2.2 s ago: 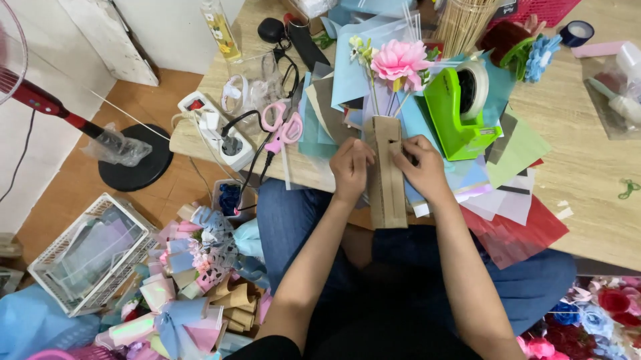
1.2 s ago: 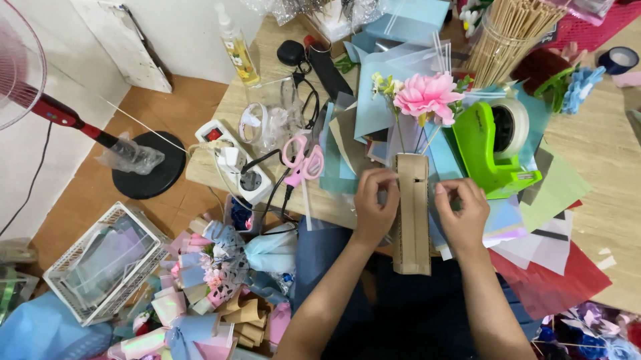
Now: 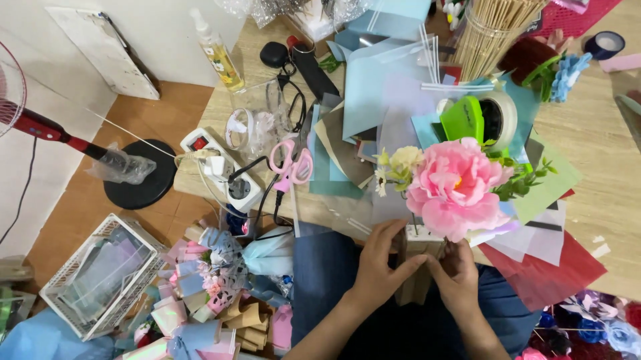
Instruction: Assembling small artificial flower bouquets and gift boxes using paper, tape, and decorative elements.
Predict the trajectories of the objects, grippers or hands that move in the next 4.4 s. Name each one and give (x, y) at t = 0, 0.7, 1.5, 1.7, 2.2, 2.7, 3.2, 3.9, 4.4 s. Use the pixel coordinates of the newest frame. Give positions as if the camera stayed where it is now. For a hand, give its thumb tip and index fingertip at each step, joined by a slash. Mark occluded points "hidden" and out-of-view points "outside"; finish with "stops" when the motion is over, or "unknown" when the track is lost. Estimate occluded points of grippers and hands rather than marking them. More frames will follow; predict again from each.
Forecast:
pink flower bouquet on cardboard base: (425, 238) (436, 235) (367, 216) (364, 212) (360, 202) (326, 208) stops
left hand: (422, 256)/(406, 220) (431, 270)/(418, 229) (368, 240)/(355, 217) (367, 239)/(353, 216) (360, 228)/(350, 207) (332, 233)/(318, 212) stops
right hand: (428, 257)/(443, 234) (444, 257)/(465, 226) (483, 246)/(485, 242) (444, 250)/(443, 245) (508, 267)/(514, 261) (394, 228)/(394, 209) (404, 229)/(401, 212) (411, 227)/(418, 202) (429, 211)/(439, 204)

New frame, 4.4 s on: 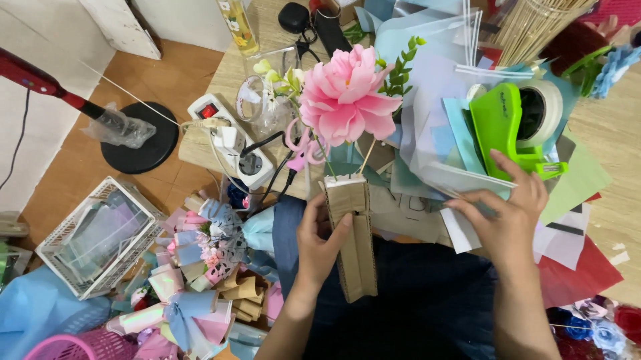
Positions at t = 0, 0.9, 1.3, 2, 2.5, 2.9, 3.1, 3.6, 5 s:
pink flower bouquet on cardboard base: (346, 189) (344, 189) (365, 167) (410, 248) (410, 249) (405, 243) (404, 242) (405, 254) (368, 113)
pale gray wrapping sheet with gold edge: hidden (509, 142) (515, 169) (476, 156) (456, 157) (442, 147) (440, 146) (460, 139) (462, 187)
left hand: (348, 217)/(337, 194) (346, 218)/(334, 194) (366, 203)/(357, 174) (403, 273)/(396, 236) (401, 275)/(379, 232) (399, 267)/(386, 236) (399, 266)/(386, 234) (398, 276)/(372, 233) (426, 180)/(421, 146)
right hand: (450, 202)/(462, 197) (560, 124)/(583, 112) (557, 108)/(550, 88) (461, 126)/(443, 126) (437, 134)/(422, 131) (435, 121)/(428, 120) (434, 118)/(426, 119) (467, 95)/(448, 100) (444, 241)/(447, 224)

